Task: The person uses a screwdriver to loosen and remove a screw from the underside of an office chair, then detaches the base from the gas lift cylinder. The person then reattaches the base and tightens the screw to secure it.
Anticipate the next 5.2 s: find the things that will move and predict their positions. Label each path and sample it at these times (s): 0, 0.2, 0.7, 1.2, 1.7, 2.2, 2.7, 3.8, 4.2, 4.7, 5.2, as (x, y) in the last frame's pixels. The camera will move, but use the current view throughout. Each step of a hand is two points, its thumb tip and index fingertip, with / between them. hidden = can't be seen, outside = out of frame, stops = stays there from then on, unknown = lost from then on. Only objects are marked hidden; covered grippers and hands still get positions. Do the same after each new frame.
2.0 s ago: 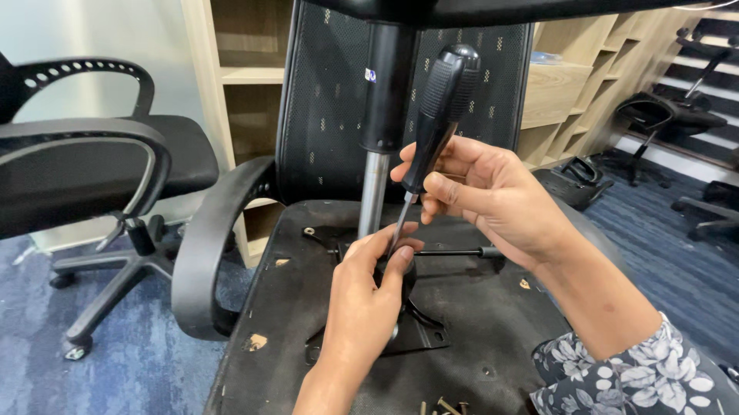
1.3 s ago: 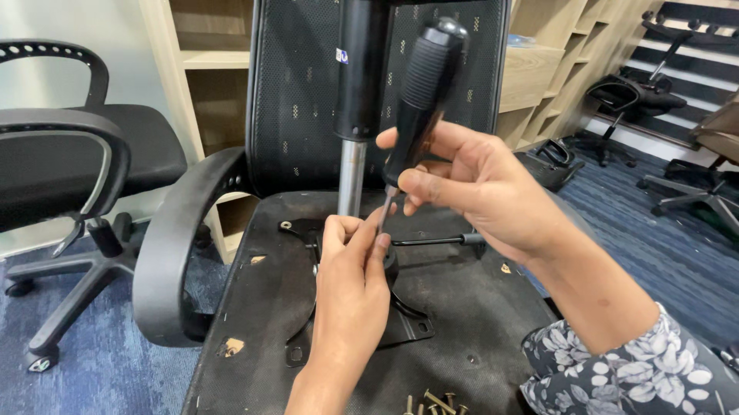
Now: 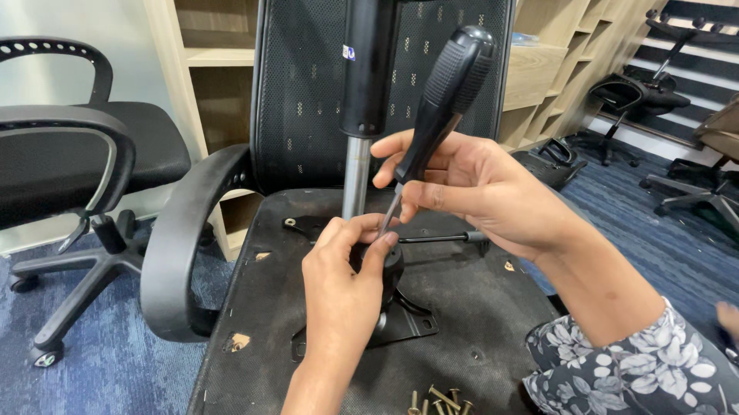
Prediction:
black-handled screwdriver: (425, 138) (430, 138) (400, 136) (405, 127) (447, 136) (444, 137) (415, 140) (411, 130) (453, 143) (446, 138) (432, 140)
left hand: (391, 238)/(388, 223) (391, 233)/(390, 218) (386, 238)/(391, 223) (384, 231)/(385, 217) (393, 226)/(386, 220) (400, 226)/(392, 225) (401, 231)/(387, 219) (390, 238)/(395, 221) (391, 239)/(385, 234) (389, 238)/(385, 230) (382, 238)/(384, 217)
right hand: (407, 191)/(379, 156) (405, 188)/(394, 161) (410, 186)/(380, 146) (408, 182)/(377, 146) (441, 188)/(413, 143) (407, 182)/(406, 148) (392, 190)/(389, 158) (412, 177)/(387, 134) (414, 175)/(403, 141) (412, 177)/(423, 150) (413, 179)/(403, 148)

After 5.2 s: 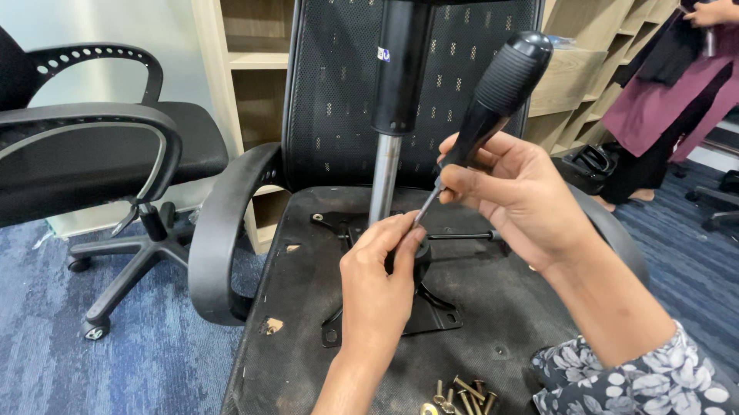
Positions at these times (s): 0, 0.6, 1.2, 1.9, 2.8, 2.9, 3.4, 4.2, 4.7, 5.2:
black-handled screwdriver: (471, 136) (472, 134) (465, 135) (457, 140) (477, 144) (496, 149) (461, 132) (447, 141) (477, 147) (485, 140)
left hand: (418, 227)/(421, 209) (415, 228)/(422, 211) (422, 230)/(424, 222) (425, 230)/(425, 224) (409, 226)/(423, 209) (405, 228)/(422, 210) (404, 234)/(424, 217) (401, 235)/(418, 216) (404, 236)/(420, 222) (421, 252)/(414, 208)
right hand: (452, 173)/(443, 143) (457, 169)/(451, 141) (451, 167)/(441, 137) (445, 178)/(441, 143) (442, 166)/(459, 158) (446, 161)/(454, 153) (450, 162)/(432, 147) (449, 175)/(421, 140) (449, 174)/(462, 151) (473, 168)/(466, 139)

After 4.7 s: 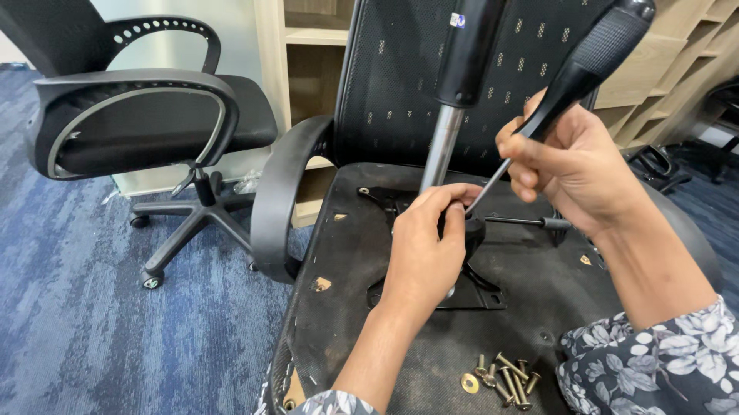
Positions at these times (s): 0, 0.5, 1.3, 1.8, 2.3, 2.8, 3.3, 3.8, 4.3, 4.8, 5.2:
black-handled screwdriver: (543, 115) (552, 109) (544, 107) (543, 101) (541, 103) (539, 98) (541, 101) (544, 101) (626, 84) (515, 246) (509, 267)
left hand: (456, 203)/(473, 190) (473, 219)/(469, 176) (478, 220)/(474, 181) (471, 220)/(458, 171) (476, 212)/(477, 189) (480, 203)/(478, 191) (479, 199)/(476, 188) (475, 200)/(476, 189) (472, 238)/(426, 191) (459, 269)/(393, 217) (451, 285)/(408, 217)
right hand: (510, 142)/(525, 120) (535, 138)/(530, 109) (526, 135)/(516, 109) (510, 134)/(520, 99) (521, 130)/(515, 109) (515, 136)/(504, 111) (512, 140)/(507, 111) (503, 140)/(509, 111) (607, 93)/(607, 109) (489, 255)/(493, 249) (477, 272)/(488, 264)

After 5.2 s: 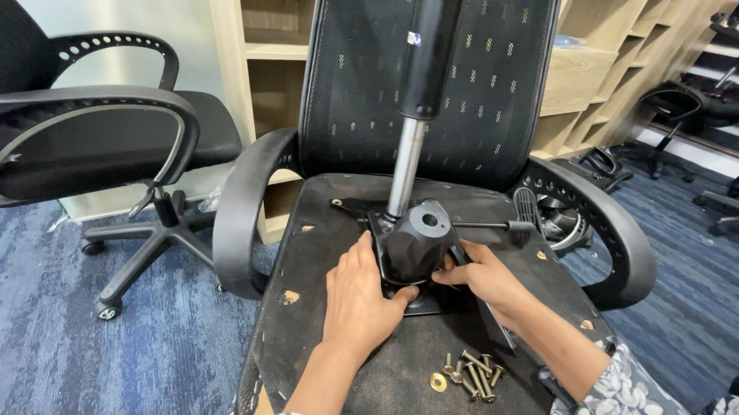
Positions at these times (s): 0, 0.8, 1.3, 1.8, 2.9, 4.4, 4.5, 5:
black-handled screwdriver: (468, 270) (490, 277) (495, 279) (502, 300) (571, 293) (649, 254) (652, 254) (664, 254)
five-legged chair base with gas lift and mounting plate: (415, 122) (433, 124) (433, 129) (440, 135) (457, 130) (426, 157) (420, 159) (410, 191)
left hand: (413, 292)/(367, 226) (418, 290)/(367, 289) (423, 304)/(366, 307) (433, 327)/(373, 330) (501, 358)/(434, 364) (472, 329)/(415, 307) (467, 319)/(411, 297) (452, 319)/(420, 335)
right hand: (438, 276)/(448, 268) (457, 285)/(474, 283) (462, 281)/(454, 275) (472, 300)/(459, 277) (526, 306)/(532, 295) (569, 283)/(594, 271) (573, 283)/(596, 268) (577, 286)/(600, 270)

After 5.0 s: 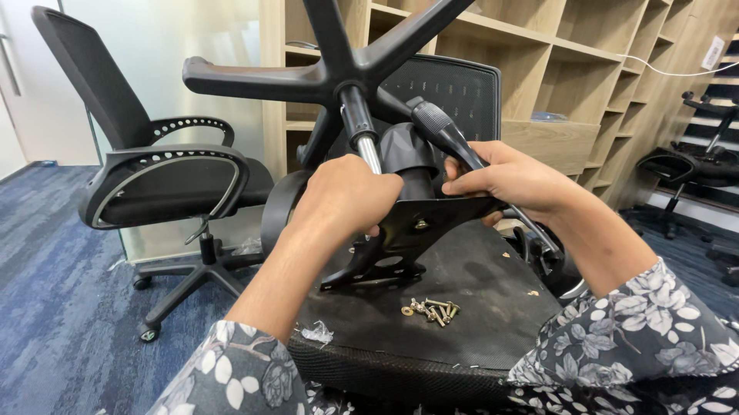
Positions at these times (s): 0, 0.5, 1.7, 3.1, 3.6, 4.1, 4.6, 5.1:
black-handled screwdriver: (478, 168) (510, 182) (570, 230) (580, 219) (570, 218) (576, 219) (576, 235) (549, 241)
five-legged chair base with gas lift and mounting plate: (364, 139) (368, 140) (356, 140) (356, 137) (351, 136) (355, 140) (351, 141) (348, 143)
left hand: (380, 185)/(374, 209) (373, 244)/(381, 202) (396, 242)/(379, 219) (421, 229)/(450, 193) (431, 209)/(427, 214) (420, 213)/(431, 210) (428, 225)/(422, 215) (393, 223)/(418, 189)
right hand: (447, 189)/(457, 182) (482, 158)/(482, 178) (531, 220)/(521, 209) (528, 203)/(542, 221) (539, 241)/(524, 196) (547, 238)/(543, 206) (528, 234)/(542, 226) (516, 247)/(525, 228)

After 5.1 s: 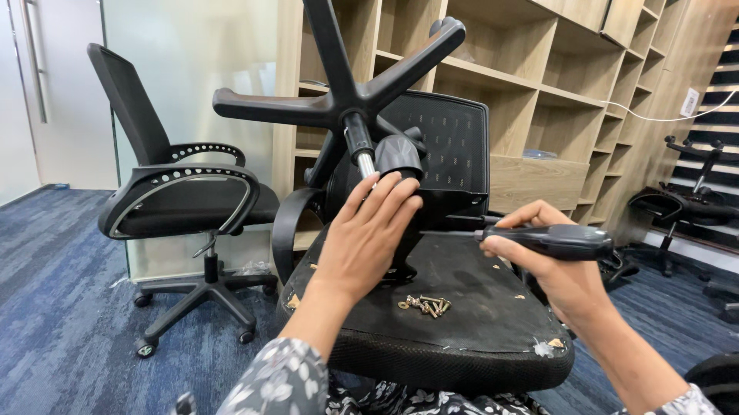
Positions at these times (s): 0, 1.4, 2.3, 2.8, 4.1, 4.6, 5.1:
black-handled screwdriver: (520, 237) (495, 258) (480, 258) (472, 305) (441, 317) (447, 309) (448, 306)
left hand: (395, 219)/(415, 192) (395, 236)/(376, 220) (405, 233)/(424, 220) (423, 239)/(433, 248) (405, 222)/(415, 224) stops
right hand: (494, 242)/(501, 228) (488, 252)/(485, 250) (516, 271)/(497, 262) (463, 304)/(467, 318) (447, 294)/(416, 308) (453, 282)/(433, 306) (441, 285)/(433, 305)

